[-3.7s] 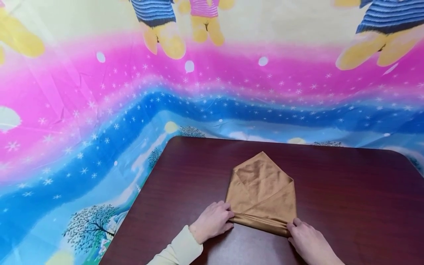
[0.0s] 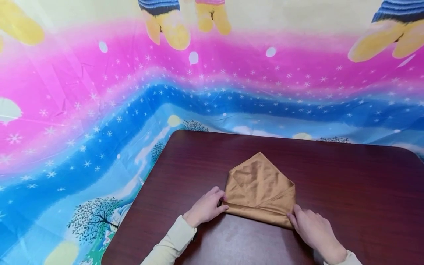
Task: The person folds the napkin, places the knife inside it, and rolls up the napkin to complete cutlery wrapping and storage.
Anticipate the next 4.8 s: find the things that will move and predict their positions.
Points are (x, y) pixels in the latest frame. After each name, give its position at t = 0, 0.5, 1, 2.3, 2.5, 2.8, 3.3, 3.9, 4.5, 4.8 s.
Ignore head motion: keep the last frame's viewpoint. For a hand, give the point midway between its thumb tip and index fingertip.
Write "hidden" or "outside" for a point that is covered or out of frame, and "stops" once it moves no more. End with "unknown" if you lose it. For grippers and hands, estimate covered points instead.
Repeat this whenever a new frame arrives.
right hand: (296, 218) (293, 225) (293, 228) (296, 217) stops

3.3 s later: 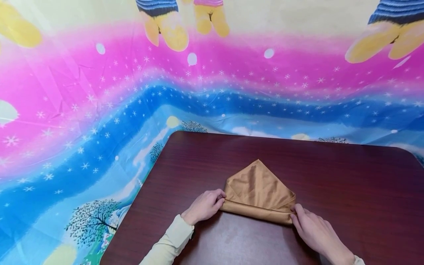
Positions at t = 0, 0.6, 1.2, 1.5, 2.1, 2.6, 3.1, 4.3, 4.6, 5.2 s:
left hand: (227, 200) (227, 201) (226, 203) (226, 203) (229, 211) (229, 214) (227, 210) (227, 207) (226, 205) (228, 202)
right hand: (295, 216) (295, 216) (295, 218) (296, 218) (293, 220) (293, 226) (293, 226) (294, 221) (294, 219) (293, 216)

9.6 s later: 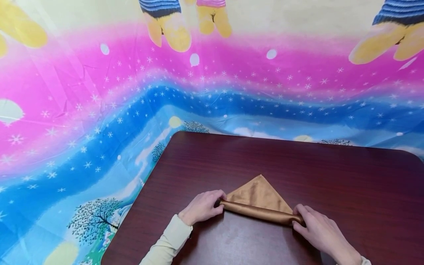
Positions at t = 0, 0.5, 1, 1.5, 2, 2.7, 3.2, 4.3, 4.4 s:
left hand: (226, 204) (226, 202) (226, 201) (227, 201) (227, 202) (227, 204) (226, 204) (228, 213) (228, 213)

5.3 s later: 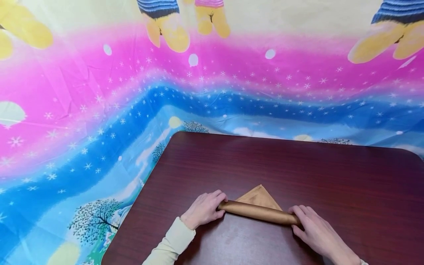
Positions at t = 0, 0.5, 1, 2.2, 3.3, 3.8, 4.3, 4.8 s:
right hand: (293, 221) (294, 218) (293, 216) (293, 213) (294, 215) (293, 218) (291, 224) (294, 221)

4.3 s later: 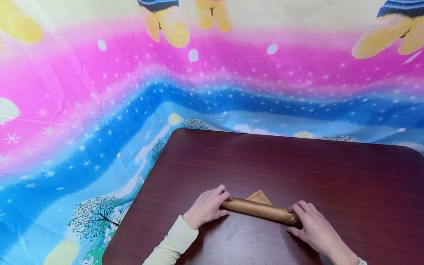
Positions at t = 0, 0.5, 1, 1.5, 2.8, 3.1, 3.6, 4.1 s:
left hand: (232, 208) (228, 204) (228, 203) (227, 200) (228, 188) stops
right hand: (291, 222) (294, 219) (294, 218) (295, 215) (297, 202) stops

